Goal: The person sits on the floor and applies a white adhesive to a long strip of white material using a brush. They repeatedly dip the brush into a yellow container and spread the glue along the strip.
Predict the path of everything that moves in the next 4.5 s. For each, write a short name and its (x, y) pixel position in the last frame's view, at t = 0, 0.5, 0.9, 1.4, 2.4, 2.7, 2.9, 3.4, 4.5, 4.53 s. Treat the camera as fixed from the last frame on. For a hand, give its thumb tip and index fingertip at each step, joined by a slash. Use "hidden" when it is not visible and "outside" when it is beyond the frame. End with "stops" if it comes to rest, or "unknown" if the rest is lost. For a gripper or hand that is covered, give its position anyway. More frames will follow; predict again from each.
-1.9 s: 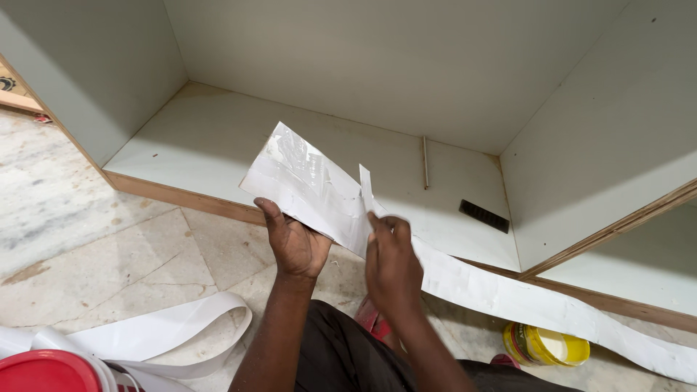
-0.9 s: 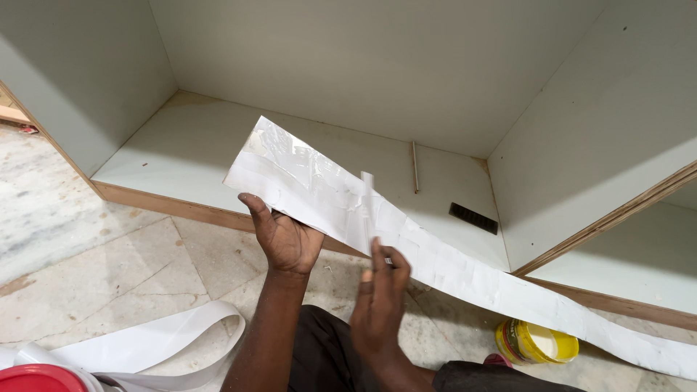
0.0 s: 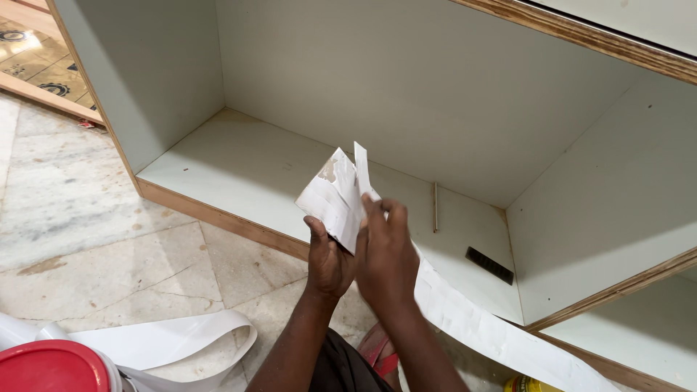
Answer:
long white glue-coated laminate strip: (446, 308) (447, 307) (445, 304) (450, 309) (448, 309) (455, 309) (471, 321) (453, 315) (447, 309) (446, 311)
flat narrow glue spreader: (365, 182) (380, 210) (341, 194) (299, 191) (337, 206) (337, 198) (380, 203) (367, 227) (377, 200) (370, 202)
left hand: (304, 219)/(343, 193) (302, 218)/(339, 194) (300, 218)/(338, 197) (298, 215)/(342, 192) (290, 214)/(338, 187) (290, 216)/(336, 187) (288, 215)/(333, 189) (287, 218)/(334, 184) (301, 217)/(342, 189) (302, 217)/(343, 189)
right hand: (367, 224)/(370, 198) (382, 257)/(387, 231) (362, 250)/(357, 217) (345, 234)/(328, 208) (362, 259)/(351, 230) (371, 254)/(357, 226) (404, 255)/(393, 229) (386, 283)/(380, 254) (389, 256)/(389, 228) (383, 256)/(383, 228)

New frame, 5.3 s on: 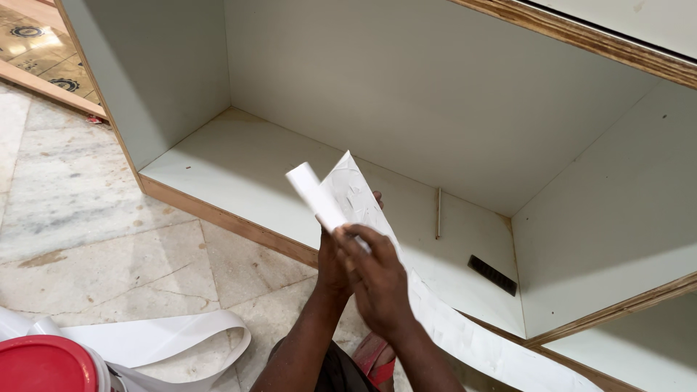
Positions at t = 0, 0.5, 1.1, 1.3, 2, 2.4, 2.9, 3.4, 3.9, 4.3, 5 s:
long white glue-coated laminate strip: (441, 324) (440, 322) (445, 330) (439, 323) (434, 321) (455, 328) (466, 339) (457, 332) (463, 334) (467, 334) (470, 340)
flat narrow glue spreader: (320, 203) (341, 209) (364, 250) (378, 264) (311, 311) (402, 298) (413, 274) (343, 314) (400, 316) (369, 297) (369, 280)
left hand: (319, 217)/(352, 192) (318, 216)/(353, 191) (315, 214)/(350, 190) (331, 211)/(357, 191) (345, 216)/(366, 199) (321, 241)/(354, 183) (354, 258)/(359, 180) (350, 235)/(342, 168) (341, 240)/(350, 166) (357, 248)/(359, 171) (348, 243)/(351, 173)
right hand: (351, 260)/(340, 234) (365, 268)/(356, 241) (390, 294)/(377, 268) (390, 306)/(377, 291) (300, 353)/(295, 351) (411, 335)/(402, 323) (395, 313)/(400, 297) (321, 361)/(339, 339) (397, 363)/(396, 341) (379, 341)/(363, 314) (381, 316)/(372, 291)

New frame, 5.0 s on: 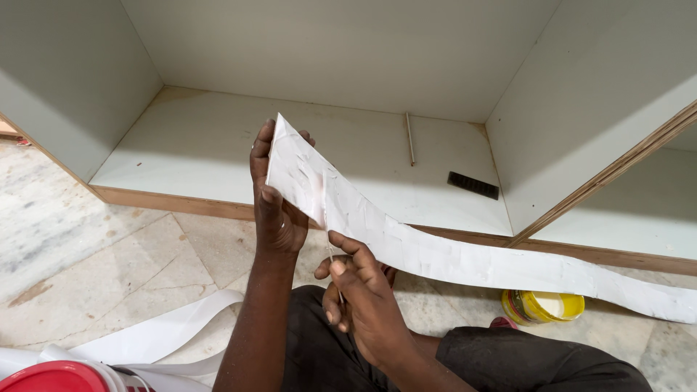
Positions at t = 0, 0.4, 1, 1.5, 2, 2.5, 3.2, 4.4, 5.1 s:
long white glue-coated laminate strip: (429, 255) (431, 253) (437, 252) (406, 240) (436, 236) (430, 232) (421, 224) (427, 234) (438, 236)
flat narrow glue spreader: (327, 229) (378, 272) (361, 248) (417, 206) (375, 259) (451, 256) (469, 221) (417, 242) (385, 244)
left hand: (270, 196)/(271, 125) (279, 166)/(270, 102) (287, 166)/(290, 93) (274, 169)/(282, 97) (249, 159)/(257, 94) (219, 171)/(245, 106) (207, 181)/(234, 113) (220, 181)/(243, 115) (230, 175)/(255, 108)
right hand: (345, 259)/(336, 238) (408, 302)/(380, 291) (398, 259)/(372, 261) (454, 245)/(429, 233) (360, 301)/(375, 273) (461, 291)/(449, 267) (483, 245)/(475, 230) (424, 268)/(420, 249) (403, 288)/(395, 258)

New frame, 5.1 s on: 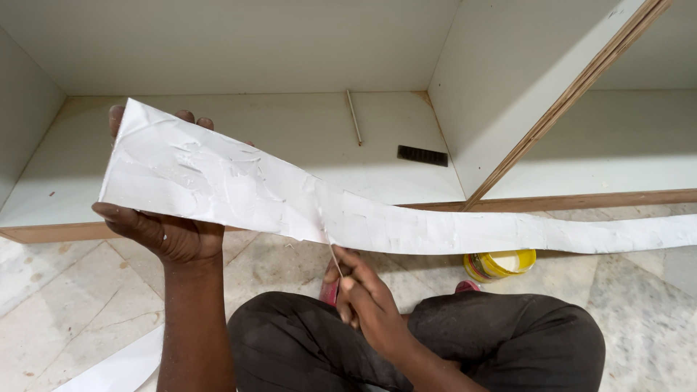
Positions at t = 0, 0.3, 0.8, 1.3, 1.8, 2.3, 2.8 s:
long white glue-coated laminate strip: (370, 225) (364, 229) (350, 235) (341, 242) (346, 242) (354, 240) (353, 243)
flat narrow glue spreader: (329, 237) (325, 231) (237, 207) (209, 188) (181, 187) (162, 180) (143, 173)
left hand: (94, 213)/(126, 120) (101, 211)/(134, 114) (115, 204)/(129, 105) (116, 193)/(134, 105) (126, 185)/(167, 106) (145, 186)/(199, 112) (144, 198)/(203, 121)
right hand: (354, 279)/(343, 249) (339, 288)/(331, 256) (263, 270)/(249, 226) (252, 246)/(231, 205) (216, 255)/(207, 211) (195, 252)/(189, 204) (192, 243)/(175, 197)

